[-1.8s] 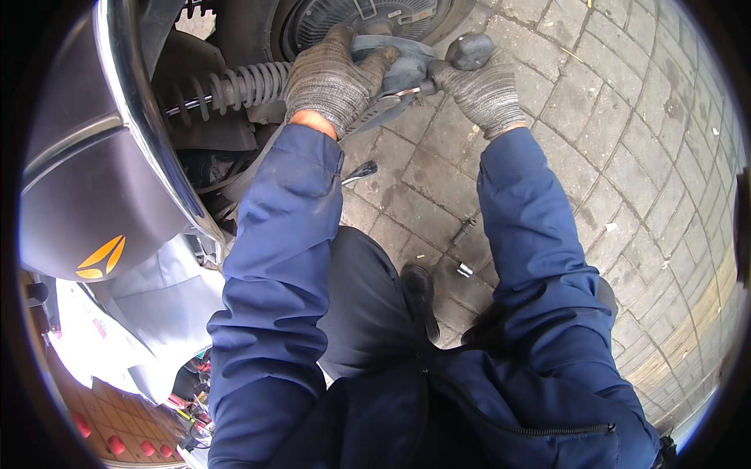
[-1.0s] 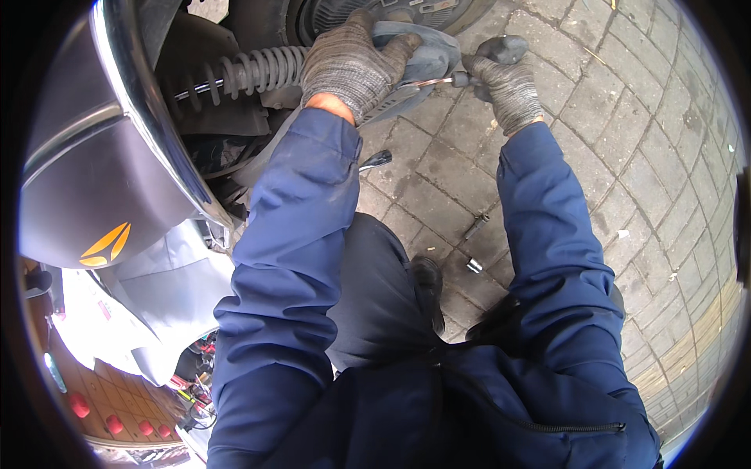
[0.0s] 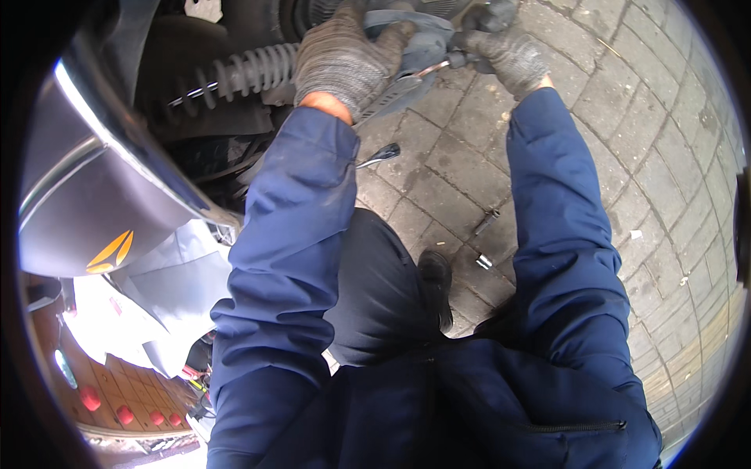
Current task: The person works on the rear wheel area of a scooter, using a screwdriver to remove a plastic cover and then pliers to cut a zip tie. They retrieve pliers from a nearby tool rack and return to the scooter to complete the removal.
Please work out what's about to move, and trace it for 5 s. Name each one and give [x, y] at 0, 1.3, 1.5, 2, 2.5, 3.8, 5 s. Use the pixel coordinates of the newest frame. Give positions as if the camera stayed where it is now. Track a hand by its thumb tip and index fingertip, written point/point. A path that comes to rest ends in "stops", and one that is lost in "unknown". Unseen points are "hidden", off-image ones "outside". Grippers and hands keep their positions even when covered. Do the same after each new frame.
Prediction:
black-handled screwdriver: [474, 42] hidden hidden [466, 47] [479, 48] [482, 50] [461, 59]
left hand: [412, 31]/[353, 11] [409, 24]/outside [414, 20]/outside [403, 24]/[357, 2] [410, 26]/[355, 12] [408, 24]/[361, 16] [409, 21]/outside
right hand: [454, 37]/[467, 35] [465, 21]/[460, 17] [456, 16]/[455, 10] [460, 26]/[465, 10] [465, 47]/[480, 45] [465, 43]/[470, 35] [466, 31]/[474, 31]

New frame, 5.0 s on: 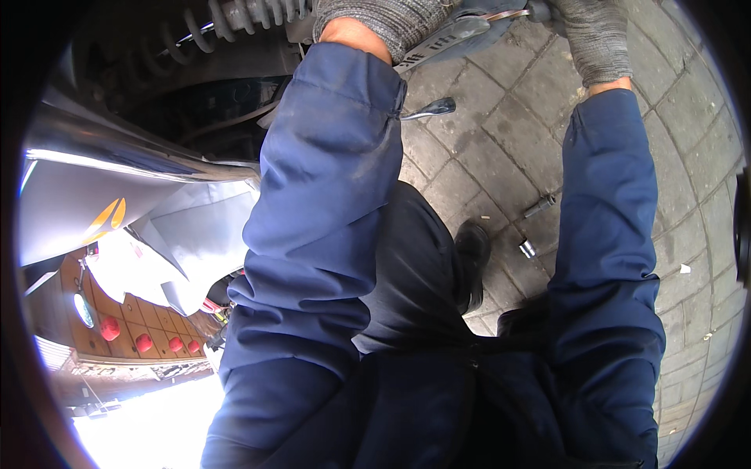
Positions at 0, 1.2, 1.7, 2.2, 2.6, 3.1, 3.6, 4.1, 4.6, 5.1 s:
black-handled screwdriver: [540, 11] outside outside outside outside [562, 9] [549, 17] [546, 27] [530, 34] [552, 58]
left hand: outside outside [447, 3]/outside outside outside [422, 32]/[448, 39] [432, 28]/[456, 35] [434, 34]/[457, 37] [434, 48]/[455, 43] [533, 43]/[530, 40]
right hand: outside outside outside outside outside [536, 3]/[551, 14] [542, 15]/[546, 23] [550, 10]/[575, 16] [504, 22]/[534, 31] [546, 79]/[546, 35]

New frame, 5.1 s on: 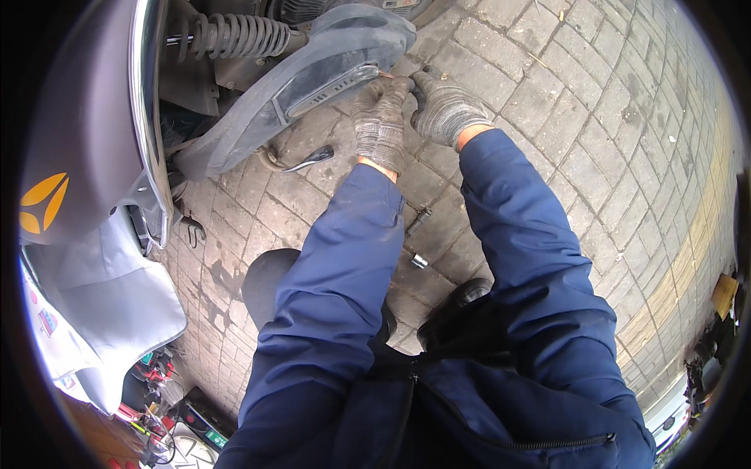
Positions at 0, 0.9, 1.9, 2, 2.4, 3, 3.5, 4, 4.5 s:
black-handled screwdriver: [415, 94] [416, 103] [460, 168] [467, 164] [457, 166] [442, 161] [457, 159] [434, 165] [374, 209]
left hand: [404, 82]/[401, 81] [404, 81]/[404, 89] [371, 116]/[360, 107] [326, 103]/[291, 77] [367, 69]/[314, 12] [344, 63]/[312, 10] [341, 65]/[309, 11] outside outside
right hand: [412, 109]/[411, 78] [420, 117]/[408, 102] [445, 180]/[447, 154] [452, 179]/[450, 152] [445, 179]/[441, 151] [436, 175]/[431, 158] [443, 170]/[444, 146] [424, 178]/[424, 158] [383, 210]/[378, 173]

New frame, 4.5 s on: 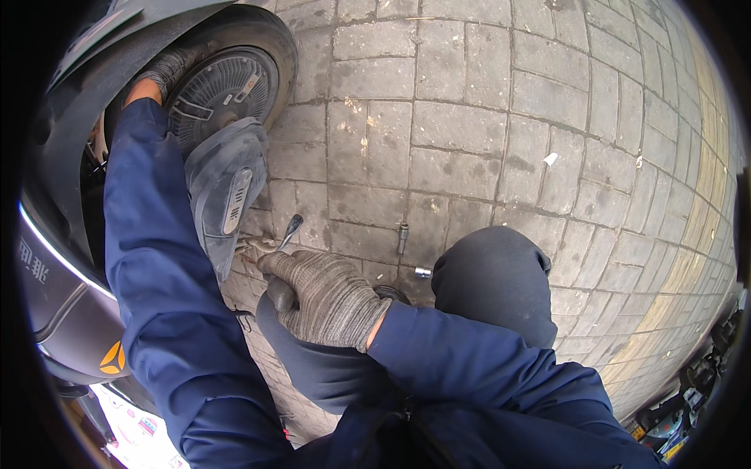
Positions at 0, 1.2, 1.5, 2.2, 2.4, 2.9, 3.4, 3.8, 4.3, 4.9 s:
black-handled screwdriver: [278, 290] [295, 270] [296, 271] [302, 265] [312, 265] [319, 259] [333, 228] [376, 178] [391, 203] [399, 198]
left hand: [210, 34]/[195, 39] [211, 35]/[179, 13] [214, 54]/[182, 27] [222, 97]/[180, 63] [248, 78]/[220, 43] [257, 82]/[219, 50] [248, 134]/[218, 105] [238, 183]/[194, 149] [241, 173]/[196, 145] [240, 185]/[216, 167]
right hand: [284, 288]/[271, 262] [300, 284]/[292, 261] [294, 282]/[288, 260] [300, 282]/[290, 252] [308, 278]/[302, 248] [309, 276]/[305, 244] [325, 247]/[319, 219] [367, 189]/[362, 170] [386, 221]/[384, 198] [397, 218]/[387, 201]

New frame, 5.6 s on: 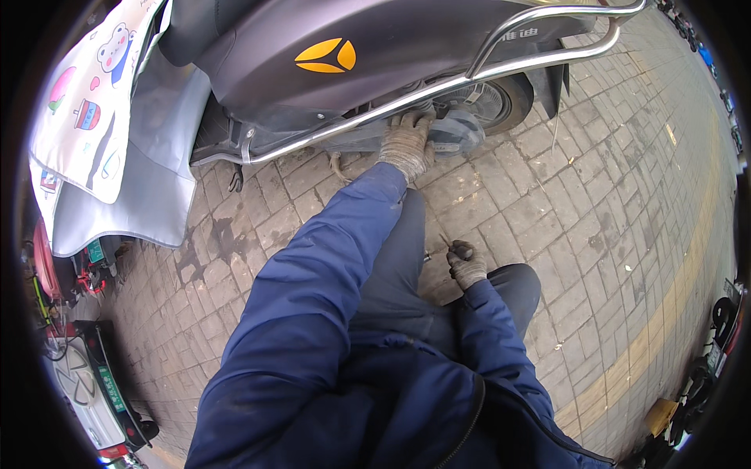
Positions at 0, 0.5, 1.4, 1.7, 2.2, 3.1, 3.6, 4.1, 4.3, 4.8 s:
black-handled screwdriver: [459, 250] [448, 245] [453, 233] [463, 230] [465, 236] [446, 230] stops
left hand: [430, 144]/[432, 114] [385, 125]/[370, 97] [393, 125]/[384, 98] [393, 124]/[384, 98] [386, 122]/[380, 99] [425, 57]/[421, 53] outside outside outside outside
right hand: [448, 257]/[452, 245] [437, 251]/[441, 240] [443, 237]/[446, 229] [453, 234]/[456, 225] [455, 242]/[459, 233] [440, 229]/[439, 225] [438, 238]/[442, 233] [447, 241]/[446, 230] [435, 240]/[439, 230] [438, 239]/[443, 232]

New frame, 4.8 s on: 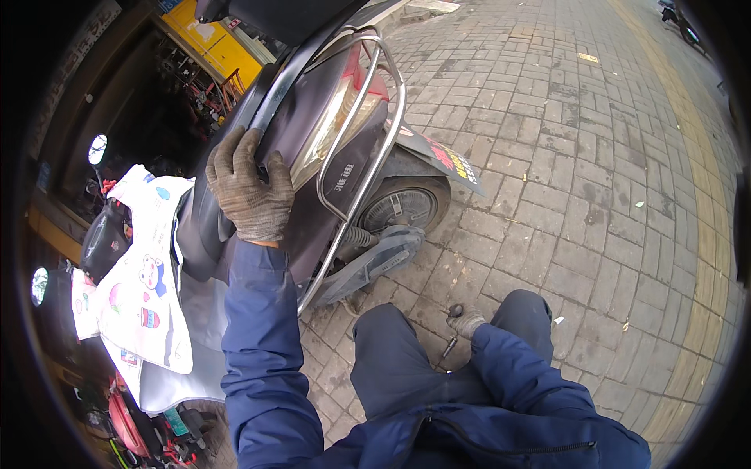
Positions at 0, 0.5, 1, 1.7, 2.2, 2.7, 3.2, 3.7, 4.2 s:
black-handled screwdriver: [454, 311] [453, 312] [456, 309] [460, 309] [461, 313] [451, 352] [522, 339] [441, 391] outside
left hand: [271, 157]/[257, 136] [271, 129]/[250, 123] [271, 135]/[251, 129] [272, 130]/[252, 128] [273, 123]/[248, 119] [281, 136]/[256, 129] [264, 198]/[254, 173] outside outside
right hand: [448, 322]/[451, 314] [447, 324]/[450, 316] [455, 304]/[461, 305] [463, 301]/[464, 301] [445, 313]/[448, 313] [435, 349]/[439, 349] [507, 336]/[513, 332] [429, 401]/[439, 386] outside

